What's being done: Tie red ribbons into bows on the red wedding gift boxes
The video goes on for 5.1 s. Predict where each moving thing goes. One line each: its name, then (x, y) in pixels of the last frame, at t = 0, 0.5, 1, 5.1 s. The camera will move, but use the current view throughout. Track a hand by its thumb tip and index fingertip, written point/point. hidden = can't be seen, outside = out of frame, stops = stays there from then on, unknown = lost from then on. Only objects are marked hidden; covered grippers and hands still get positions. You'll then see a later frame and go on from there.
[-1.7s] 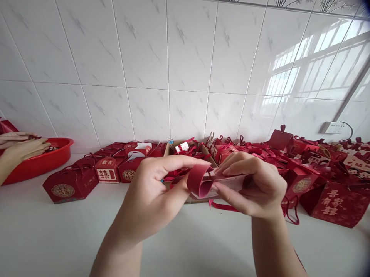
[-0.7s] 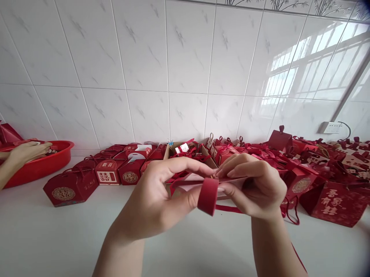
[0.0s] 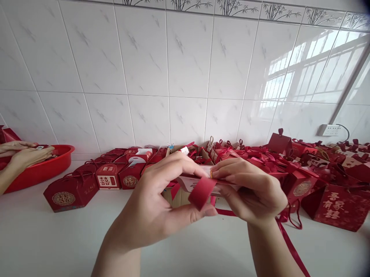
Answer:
red gift bag with pink card and loop handle: (211, 185) (211, 180) (214, 173) (339, 234)
left hand: (213, 207)/(214, 181) (209, 188)/(218, 172) (213, 179)/(217, 180) (150, 183)/(149, 183)
right hand: (218, 183)/(226, 187) (215, 183)/(224, 189) (216, 174)/(228, 183) (208, 154)/(207, 157)

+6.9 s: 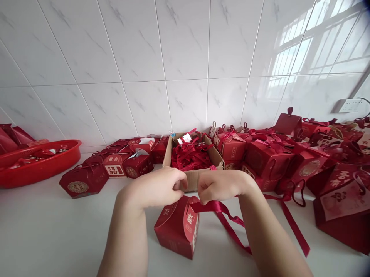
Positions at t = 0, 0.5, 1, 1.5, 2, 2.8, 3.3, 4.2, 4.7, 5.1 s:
red gift box with double-happiness panel: (177, 226) (177, 229) (177, 227) (177, 226) (177, 228) (176, 229) (175, 230) (174, 233) (175, 232) (175, 230)
red satin ribbon: (219, 211) (216, 214) (216, 224) (193, 188) (238, 177) (197, 216) (196, 217) (193, 219) (195, 217) (190, 210)
left hand: (176, 196)/(180, 198) (176, 204)/(182, 208) (180, 188)/(174, 189) (178, 193)/(169, 188) (184, 205)/(177, 192) (166, 191)/(168, 183) (165, 192)/(169, 185) (160, 197)/(164, 189) (160, 194)/(168, 184) (163, 162)/(158, 157)
right hand: (205, 204)/(216, 195) (203, 206)/(209, 197) (194, 194)/(200, 193) (211, 149)/(216, 155) (340, 114)/(340, 119) (179, 201)/(191, 197) (175, 204)/(185, 201) (176, 202)/(186, 201) (174, 201)/(185, 201) (194, 189)/(194, 194)

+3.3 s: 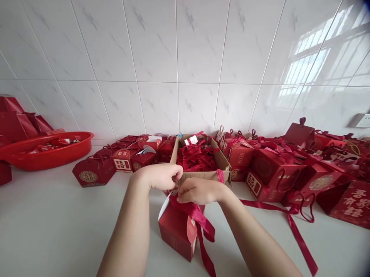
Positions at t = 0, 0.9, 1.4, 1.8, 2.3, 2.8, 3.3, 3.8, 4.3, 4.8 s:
red gift box with double-happiness panel: (179, 228) (178, 231) (179, 229) (180, 227) (180, 225) (183, 222) (199, 220) (200, 219) (198, 211) (201, 206)
red satin ribbon: (200, 218) (198, 219) (199, 218) (196, 209) (175, 195) (174, 191) (193, 197) (194, 197) (197, 189) (199, 186)
left hand: (171, 189)/(175, 183) (167, 193)/(171, 186) (166, 191)/(175, 182) (173, 160)/(169, 154) (134, 131)/(123, 128) (127, 132)/(113, 130) (137, 131)/(124, 125) (139, 132)/(124, 123) (140, 130)/(122, 122) (150, 129)/(132, 121)
right hand: (180, 202)/(190, 201) (181, 200)/(191, 200) (179, 199)/(190, 200) (200, 189)/(200, 194) (196, 222)/(200, 204) (217, 197)/(212, 195) (226, 180)/(221, 181) (238, 161)/(226, 160) (248, 153)/(239, 151) (250, 149)/(240, 146)

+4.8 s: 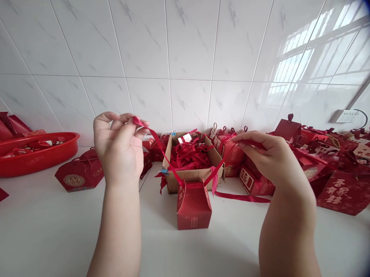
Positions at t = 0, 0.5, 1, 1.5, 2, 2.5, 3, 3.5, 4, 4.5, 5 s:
red gift box with double-happiness panel: (194, 206) (195, 207) (195, 207) (195, 207) (195, 207) (195, 207) (199, 211) (205, 222) (201, 218) (201, 213) (201, 214)
red satin ribbon: (193, 185) (192, 186) (195, 166) (198, 157) (197, 157) (191, 182) (194, 185) (199, 194) (197, 192) (197, 189) (196, 189)
left hand: (139, 128)/(117, 119) (145, 126)/(123, 119) (175, 125)/(156, 123) (190, 131)/(182, 125) (196, 134)/(196, 132) (181, 132)/(179, 126) (183, 133)/(180, 131) (177, 129)/(176, 129) (181, 131)/(177, 134) (173, 127)/(168, 127) (178, 130)/(174, 130)
right hand: (242, 146)/(232, 143) (241, 139)/(235, 135) (206, 139)/(199, 140) (202, 141)/(199, 146) (201, 145)/(195, 149) (230, 132)/(224, 135) (240, 127)/(236, 126) (241, 125)/(238, 124) (236, 127)/(240, 120) (246, 123)/(250, 124) (239, 124)/(242, 126)

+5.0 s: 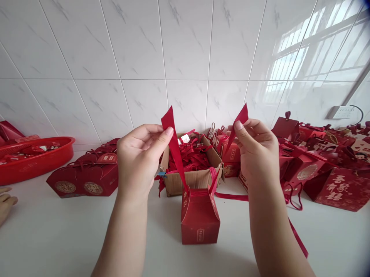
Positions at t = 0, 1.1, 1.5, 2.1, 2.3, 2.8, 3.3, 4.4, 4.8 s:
red satin ribbon: (194, 192) (195, 194) (208, 158) (201, 154) (200, 155) (201, 162) (197, 163) (201, 158) (206, 159)
left hand: (173, 131)/(170, 132) (182, 130)/(180, 134) (214, 151)/(209, 152) (209, 152)/(201, 152) (210, 155)/(205, 154) (200, 156)/(206, 163) (190, 157)/(189, 166) (206, 157)/(202, 158) (191, 165)/(195, 149)
right hand: (237, 123)/(239, 125) (236, 126)/(240, 128) (215, 144)/(209, 143) (210, 146)/(204, 150) (211, 146)/(208, 155) (215, 158)/(216, 167) (204, 163)/(203, 169) (210, 152)/(202, 154) (234, 144)/(230, 153)

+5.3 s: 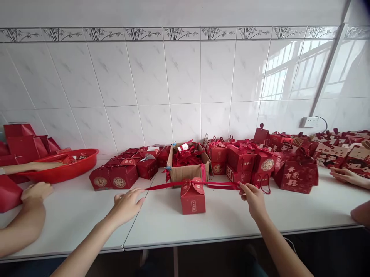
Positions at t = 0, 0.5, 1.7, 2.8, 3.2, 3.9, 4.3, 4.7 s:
red gift box with double-happiness panel: (193, 198) (194, 199) (194, 199) (197, 205) (196, 203) (197, 206) (198, 208) (198, 209)
left hand: (144, 195)/(148, 193) (164, 195)/(164, 199) (188, 188)/(180, 181) (198, 177)/(196, 177) (186, 184)/(185, 191) (195, 182)/(196, 178) (196, 174)/(194, 172) (194, 186)/(192, 190)
right hand: (239, 182)/(241, 190) (229, 187)/(230, 182) (199, 184)/(212, 190) (194, 183)/(196, 183) (194, 180)/(194, 184) (195, 188)/(191, 190) (191, 186)/(195, 194) (192, 189)/(194, 194)

